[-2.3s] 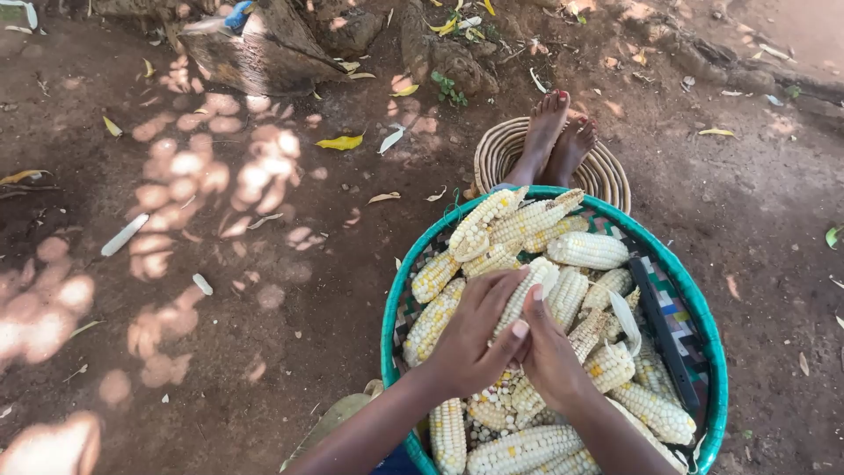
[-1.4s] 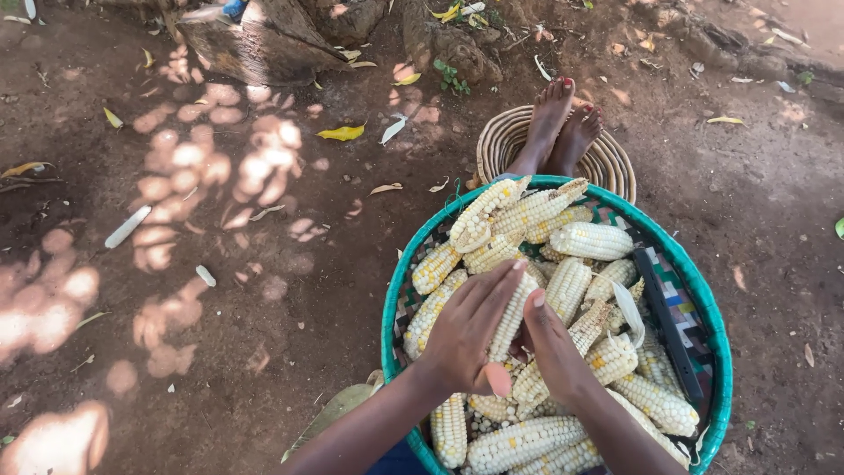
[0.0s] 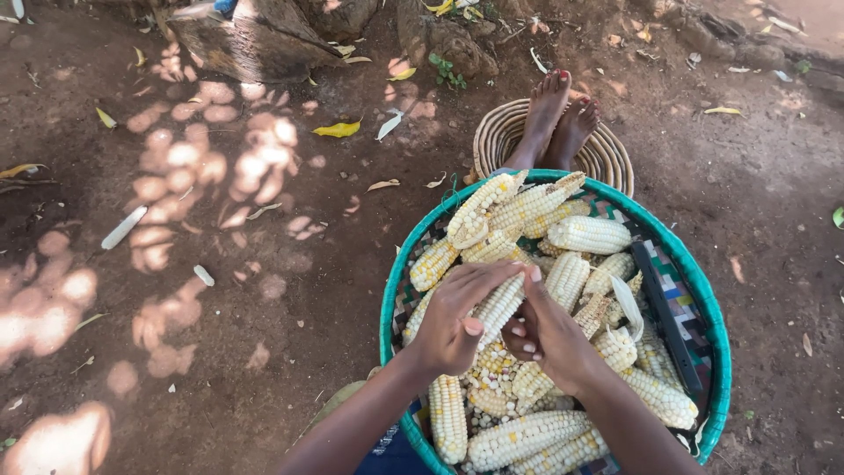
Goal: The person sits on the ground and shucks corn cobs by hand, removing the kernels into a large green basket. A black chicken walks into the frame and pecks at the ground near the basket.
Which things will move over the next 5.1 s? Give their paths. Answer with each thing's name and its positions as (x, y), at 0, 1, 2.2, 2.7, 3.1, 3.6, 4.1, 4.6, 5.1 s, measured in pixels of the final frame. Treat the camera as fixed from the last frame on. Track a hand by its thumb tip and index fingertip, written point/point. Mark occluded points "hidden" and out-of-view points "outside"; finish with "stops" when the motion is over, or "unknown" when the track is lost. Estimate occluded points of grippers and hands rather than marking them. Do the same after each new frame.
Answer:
white corn cob, partly shelled: (498, 307) (481, 294) (487, 297) (489, 296) (479, 293) stops
left hand: (475, 326)/(521, 271) (430, 287)/(500, 248) (441, 287)/(502, 252) (454, 285)/(503, 252) (431, 277)/(493, 248) (443, 286)/(503, 257) (430, 276)/(497, 252) (421, 271)/(495, 249) (434, 277)/(498, 252)
right hand: (530, 276)/(490, 308) (507, 292)/(493, 301) (510, 289)/(513, 352) (493, 303)/(495, 330) (501, 300)/(493, 321) (485, 322)/(495, 342) (487, 320)/(483, 320) (478, 323)/(474, 319) (476, 323)/(503, 338)

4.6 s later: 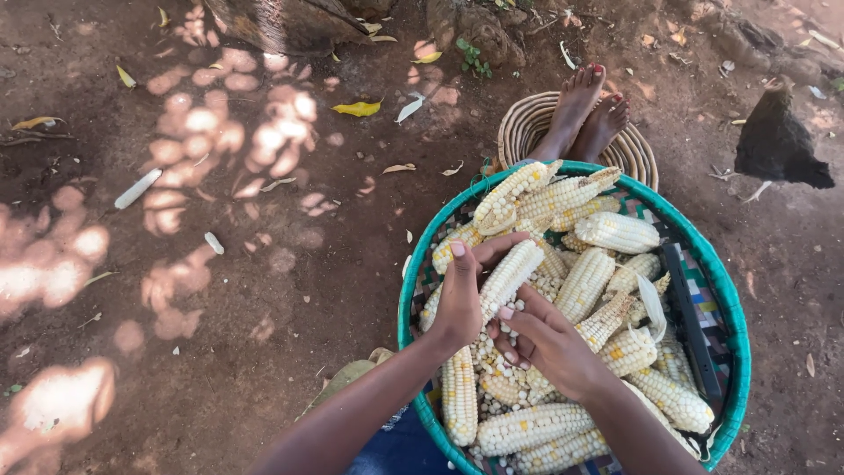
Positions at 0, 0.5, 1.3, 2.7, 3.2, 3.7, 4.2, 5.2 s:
white corn cob, partly shelled: (509, 277) (513, 279) (504, 272) (497, 265) (503, 268) (528, 283) (526, 293) (522, 297)
left hand: (458, 250)/(529, 237) (473, 258)/(533, 239) (449, 250)/(523, 226) (421, 232)/(508, 216) (433, 244)/(515, 222) (488, 298)/(556, 238) (489, 272)/(558, 253) (485, 259)/(558, 264)
right hand: (502, 310)/(497, 306) (501, 309)/(526, 328) (516, 298)/(515, 277) (559, 267)/(500, 289) (568, 265)/(502, 280) (531, 283)/(513, 297) (512, 298)/(527, 358) (504, 311)/(490, 351)

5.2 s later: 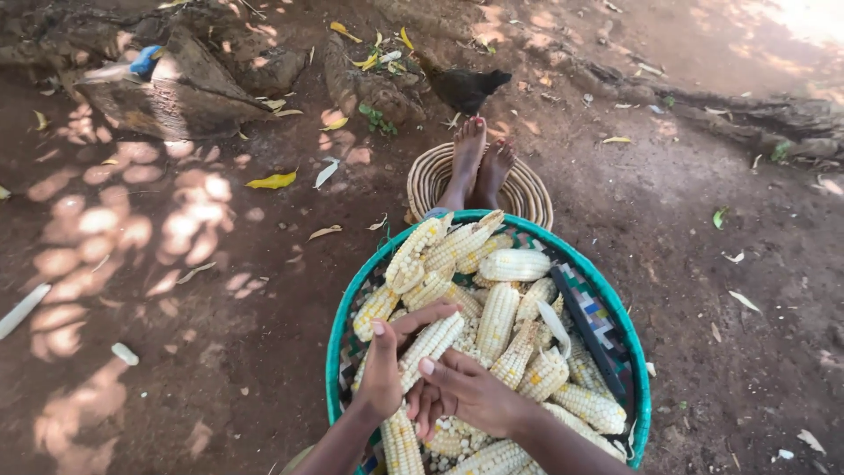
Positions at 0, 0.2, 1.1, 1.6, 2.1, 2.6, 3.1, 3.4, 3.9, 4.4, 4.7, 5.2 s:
white corn cob, partly shelled: (429, 348) (419, 343) (425, 340) (432, 344) (416, 336) (414, 350) (409, 342) (418, 350) (412, 340) (409, 336) (424, 348) (417, 338)
left hand: (378, 325)/(456, 310) (358, 309)/(443, 303) (368, 308)/(447, 302) (390, 310)/(459, 306) (357, 295)/(441, 302) (358, 313)/(441, 320) (346, 304)/(437, 305) (362, 325)/(445, 315) (345, 313)/(436, 298) (334, 300)/(433, 290) (366, 307)/(445, 299) (350, 319)/(436, 300)
right hand: (419, 365)/(413, 408) (421, 363)/(403, 382) (426, 366)/(420, 376) (438, 327)/(442, 363) (416, 358)/(419, 374) (438, 327)/(414, 356) (413, 363)/(420, 393) (444, 321)/(417, 366) (441, 350)/(443, 370) (431, 345)/(423, 366) (477, 304)/(417, 354) (430, 349)/(416, 350)

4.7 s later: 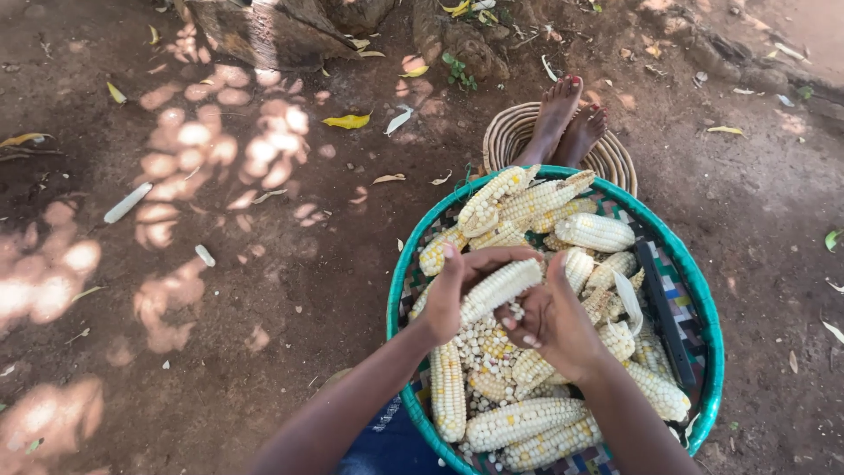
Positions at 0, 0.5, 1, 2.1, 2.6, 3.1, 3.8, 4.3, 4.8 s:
left hand: (451, 236)/(527, 247) (439, 241)/(521, 244) (447, 247)/(517, 244) (441, 242)/(511, 236) (453, 248)/(516, 238) (439, 245)/(512, 240) (451, 248)/(512, 242) (443, 240)/(518, 246) (450, 245)/(521, 250)
right hand: (563, 255)/(487, 296) (503, 292)/(485, 292) (488, 299)/(481, 328) (489, 305)/(495, 320) (491, 317)/(493, 325) (484, 313)/(489, 323) (484, 312)/(493, 323) (484, 300)/(477, 331) (488, 307)/(489, 325)

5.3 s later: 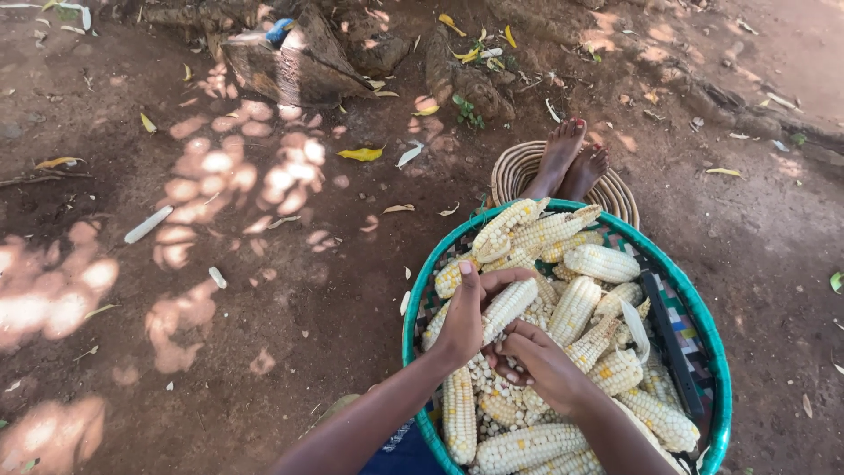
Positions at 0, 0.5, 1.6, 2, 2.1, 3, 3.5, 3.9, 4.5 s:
white corn cob, partly shelled: (506, 309) (504, 304) (499, 301) (500, 299) (503, 302) (508, 300) (501, 307) (489, 295) (477, 291)
left hand: (466, 272)/(530, 274) (475, 279)/(526, 265) (473, 286)/(520, 263) (471, 284)/(520, 263) (478, 285)/(525, 264) (498, 310)/(531, 268) (461, 289)/(523, 273) (430, 269)/(503, 259) (416, 260)/(484, 248)
right hand: (500, 342)/(494, 355) (514, 306)/(524, 297) (502, 328)/(494, 342) (504, 328)/(493, 344) (507, 327)/(499, 345) (504, 325)/(480, 327) (511, 318)/(495, 334) (508, 317)/(492, 328) (805, 297)/(803, 308)

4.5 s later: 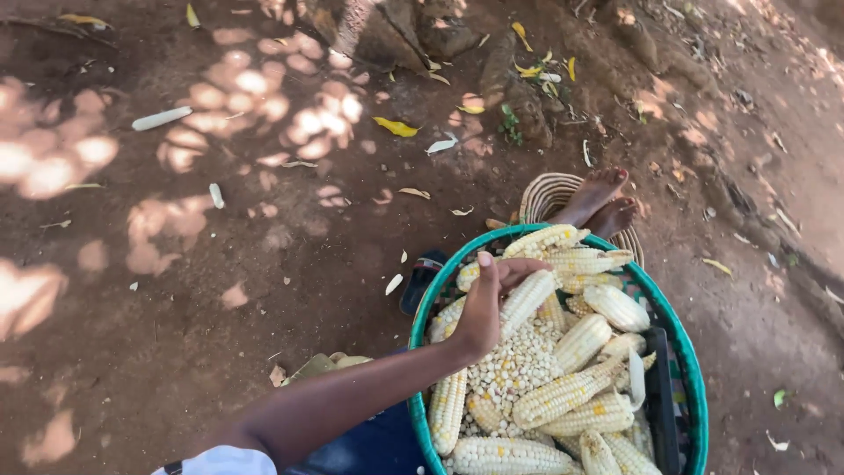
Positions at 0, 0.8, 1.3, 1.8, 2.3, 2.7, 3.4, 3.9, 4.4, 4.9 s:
white corn cob, partly shelled: (524, 302) (556, 336) (551, 334) (554, 338) (554, 337) (556, 344) (556, 343) (552, 335) (549, 329) (562, 339)
left hand: (476, 252)/(541, 263) (553, 314)/(593, 301) (550, 296)/(592, 308) (564, 302)/(601, 312) (556, 302)/(598, 311) (565, 292)/(601, 321) (557, 293)/(599, 321) (539, 282)/(590, 310) (522, 263)/(581, 305) (554, 295)/(596, 319)
right hand: (836, 411)/(833, 421) (585, 315)/(566, 357) (566, 344)/(553, 346) (575, 332)/(548, 314) (577, 336)/(540, 323) (563, 337)/(558, 376) (553, 347)/(547, 384) (563, 343)/(531, 363) (538, 353)/(531, 380) (533, 356)/(542, 403)

